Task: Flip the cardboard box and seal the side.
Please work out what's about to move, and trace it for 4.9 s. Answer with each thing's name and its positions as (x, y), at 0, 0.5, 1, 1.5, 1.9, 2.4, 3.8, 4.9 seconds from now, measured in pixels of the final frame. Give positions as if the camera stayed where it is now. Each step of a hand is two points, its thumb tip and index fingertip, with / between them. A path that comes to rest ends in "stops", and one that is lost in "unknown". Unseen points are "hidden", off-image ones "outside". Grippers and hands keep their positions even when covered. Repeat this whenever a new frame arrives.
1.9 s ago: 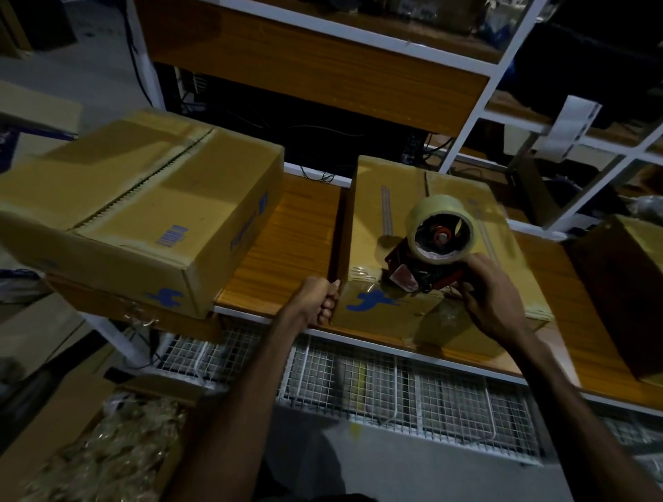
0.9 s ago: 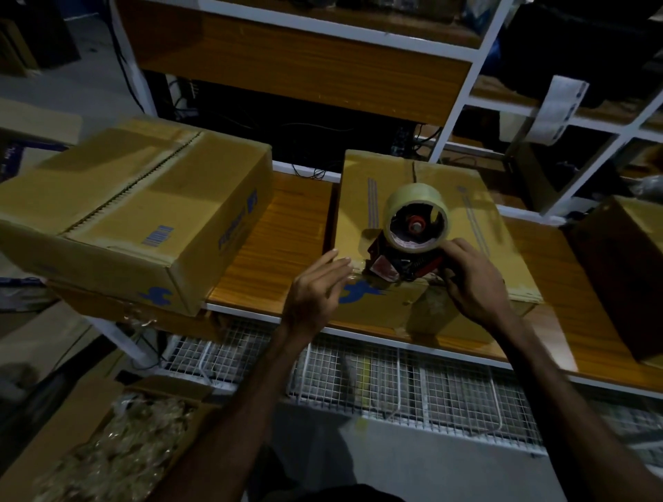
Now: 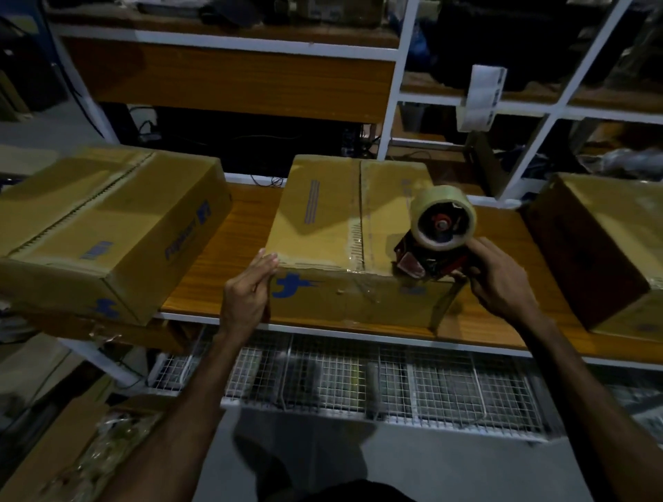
red tape dispenser with clear tape roll: (436, 240) (479, 241) (484, 246) (485, 250) (514, 264) (475, 280) (467, 272) (465, 278)
left hand: (270, 274)/(274, 257) (267, 278)/(276, 258) (371, 288)/(368, 264) (416, 290)/(427, 267) (401, 275)/(407, 261) (395, 274)/(403, 259) (403, 280)/(404, 257) (399, 281)/(404, 257)
right hand: (465, 263)/(455, 239) (502, 272)/(495, 248) (501, 277)/(501, 259) (500, 282)/(501, 265) (537, 300)/(538, 280) (516, 304)/(499, 278) (464, 269)/(460, 276) (430, 289)/(437, 284)

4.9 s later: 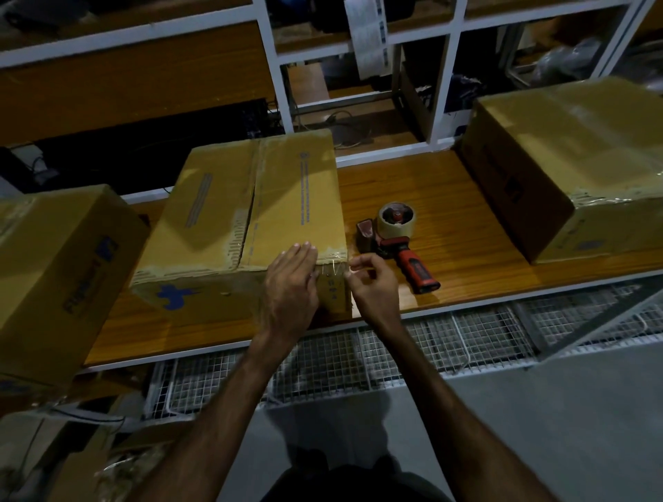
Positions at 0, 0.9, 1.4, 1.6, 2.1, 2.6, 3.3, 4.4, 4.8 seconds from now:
brown cardboard box with blue logo: (251, 226) (251, 226) (222, 231) (188, 237) (118, 252) (164, 238) (183, 234) (221, 233) (228, 234)
left hand: (311, 273)/(309, 246) (304, 275)/(309, 247) (289, 287)/(301, 253) (203, 286)/(223, 261) (119, 299)/(115, 272) (144, 288)/(143, 274) (144, 291)/(142, 286) (140, 284)/(142, 279) (141, 285)/(142, 280)
right hand: (347, 272)/(350, 266) (346, 274)/(341, 265) (336, 300)/(336, 295) (304, 310)/(303, 315) (180, 273)/(175, 272) (193, 258)/(193, 258) (178, 281)/(197, 260) (307, 270)/(315, 260) (323, 269)/(313, 255)

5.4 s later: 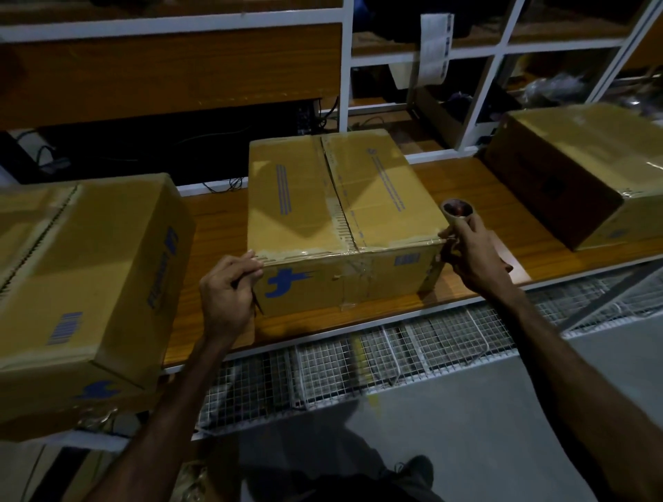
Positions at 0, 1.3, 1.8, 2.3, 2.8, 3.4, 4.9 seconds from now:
brown cardboard box with blue logo: (340, 219) (341, 216) (341, 216) (341, 216) (341, 216) (340, 235) (336, 271)
left hand: (252, 273)/(256, 264) (380, 276)/(357, 225) (375, 258)/(358, 228) (339, 180)/(332, 164) (324, 140)/(319, 143) (307, 142)/(301, 157) (471, 350)/(397, 309)
right hand: (447, 230)/(449, 226) (424, 245)/(413, 242) (396, 237)/(396, 247) (350, 215)/(348, 216) (340, 205)/(351, 213) (337, 150)/(335, 138) (385, 189)/(398, 182)

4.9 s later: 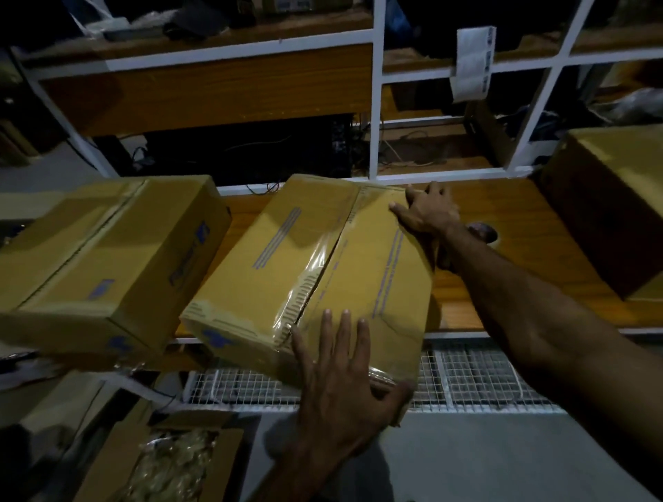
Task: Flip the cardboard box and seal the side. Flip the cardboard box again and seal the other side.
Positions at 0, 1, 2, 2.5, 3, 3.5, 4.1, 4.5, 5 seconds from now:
brown cardboard box with blue logo: (319, 279) (314, 268) (309, 260) (328, 247) (334, 243) stops
red tape dispenser with clear tape roll: (479, 240) (479, 240) (479, 240) (479, 240) (475, 254) (466, 254) (486, 225) (497, 179) (451, 198)
left hand: (413, 381)/(360, 325) (259, 336)/(262, 289) (276, 333)/(276, 305) (233, 298)/(251, 267) (396, 302)/(395, 265) (435, 290)/(438, 250) (468, 259)/(452, 242) (455, 218)/(477, 240) (394, 246)/(398, 253)
right hand: (389, 206)/(410, 199) (409, 247)/(432, 248) (300, 313)/(298, 324) (379, 296)/(378, 293) (459, 261)/(450, 269) (478, 280)/(480, 258) (492, 247)/(499, 230) (498, 216)/(507, 195) (453, 239)/(461, 223)

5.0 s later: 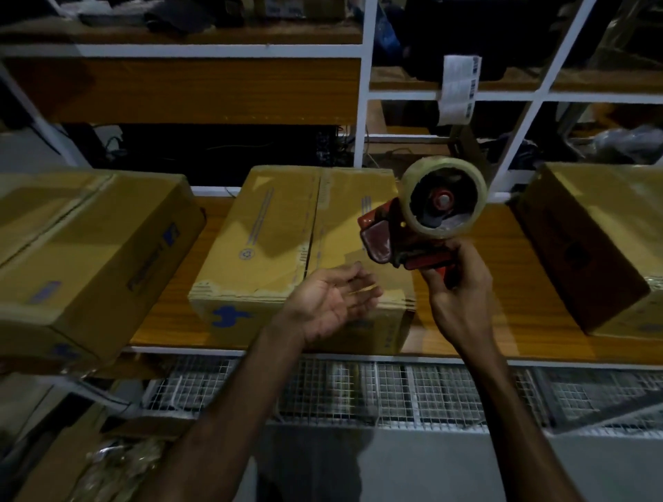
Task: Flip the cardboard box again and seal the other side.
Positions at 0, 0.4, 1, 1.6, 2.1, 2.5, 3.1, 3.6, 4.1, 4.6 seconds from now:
red tape dispenser with clear tape roll: (429, 220) (302, 242) (213, 260) (189, 266) (189, 270) (193, 270) (193, 268) (210, 273) (378, 275) (391, 278)
left hand: (363, 271)/(367, 278) (261, 295)/(260, 290) (173, 285)/(177, 291) (181, 301)/(177, 304) (209, 319)/(202, 317) (202, 338)/(196, 323) (198, 308)/(201, 286) (199, 311)/(202, 289) (197, 312)/(202, 290) (272, 319)/(267, 294)
right hand: (424, 267)/(433, 253) (334, 275)/(335, 254) (300, 281)/(290, 254) (276, 285)/(268, 264) (276, 285)/(267, 263) (280, 283)/(269, 261) (275, 282)/(271, 259) (294, 284)/(287, 257) (422, 299)/(413, 270) (418, 300)/(417, 273)

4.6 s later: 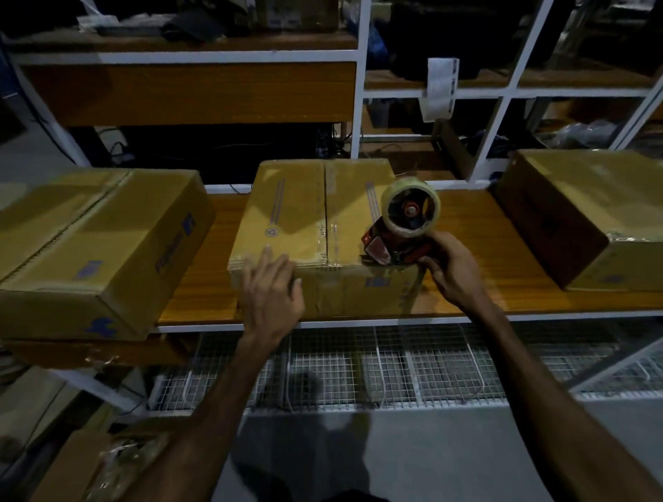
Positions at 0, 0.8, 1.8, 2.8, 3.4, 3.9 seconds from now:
red tape dispenser with clear tape roll: (404, 228) (455, 230) (493, 253) (452, 262) (451, 247) (483, 256)
left hand: (297, 283)/(290, 262) (352, 275)/(355, 258) (336, 275)/(348, 258) (345, 271)/(348, 257) (343, 269)/(348, 256) (363, 289)/(367, 252)
right hand: (422, 258)/(420, 235) (468, 263)/(466, 238) (511, 281)/(510, 261) (488, 281)/(472, 257) (485, 269)/(471, 244) (503, 288)/(499, 264)

